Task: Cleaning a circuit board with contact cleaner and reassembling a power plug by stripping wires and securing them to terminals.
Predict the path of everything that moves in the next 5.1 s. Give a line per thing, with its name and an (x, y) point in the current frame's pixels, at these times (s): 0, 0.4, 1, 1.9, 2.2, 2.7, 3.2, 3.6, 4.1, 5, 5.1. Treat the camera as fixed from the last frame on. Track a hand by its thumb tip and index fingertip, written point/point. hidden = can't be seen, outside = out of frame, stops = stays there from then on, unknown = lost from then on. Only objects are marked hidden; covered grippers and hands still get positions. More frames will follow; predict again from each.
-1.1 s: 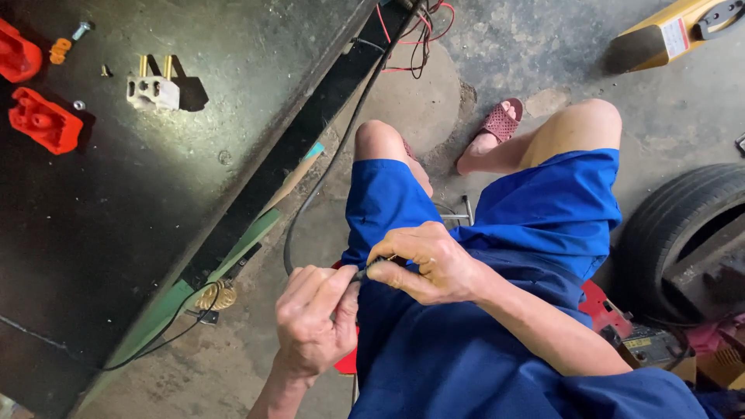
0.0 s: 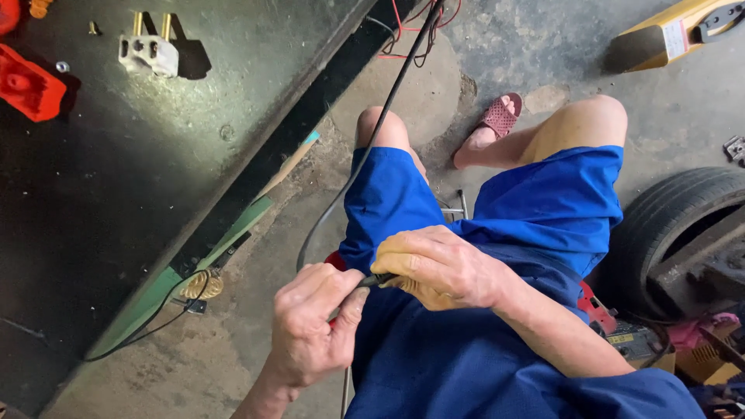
black power cable: (327, 211) (292, 198) (327, 209) (337, 198) (343, 191) (310, 198) (347, 195) (331, 192) (339, 195) (342, 198) (344, 199)
black ribbed strain relief sleeve: (380, 278) (385, 282) (388, 280) (388, 274) (400, 280) (402, 291) (398, 285) (406, 281) (400, 280) (398, 285) (398, 288)
left hand: (363, 288)/(363, 284) (359, 294)/(364, 279) (369, 288)/(369, 283) (377, 286)/(374, 288) (383, 289)/(382, 287) (385, 290)/(387, 280) (384, 291)/(392, 287) (385, 286)/(388, 278) (382, 288)/(373, 297) (384, 295)/(382, 301) (384, 297)/(391, 295)
right hand: (389, 273)/(376, 267) (381, 288)/(378, 273) (401, 279)/(391, 266) (417, 279)/(397, 271) (402, 286)/(400, 270) (392, 274)/(419, 286) (422, 287)/(403, 275) (407, 290)/(405, 278) (412, 306)/(396, 260) (415, 283)/(396, 273) (415, 286)/(400, 277)

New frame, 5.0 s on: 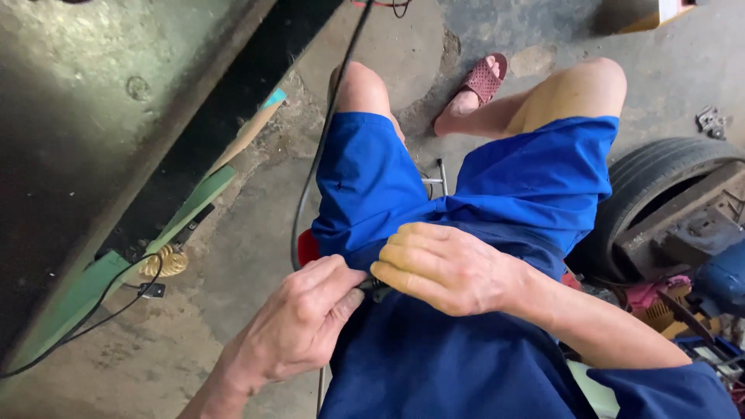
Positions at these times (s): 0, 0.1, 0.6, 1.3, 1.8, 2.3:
black power cable: (310, 178) (312, 179) (248, 179) (274, 170) (333, 154) (331, 134)
black ribbed strain relief sleeve: (376, 282) (376, 285) (378, 272) (374, 270) (388, 269) (471, 207)
left hand: (360, 291)/(358, 296) (360, 294)/(368, 289) (360, 279)/(362, 268) (358, 273)/(359, 264) (373, 277)/(378, 284) (457, 215)/(459, 202)
right hand: (396, 279)/(374, 267) (395, 282)/(378, 271) (380, 275)/(414, 291) (379, 266)/(393, 276) (400, 279)/(389, 260) (472, 211)/(479, 220)

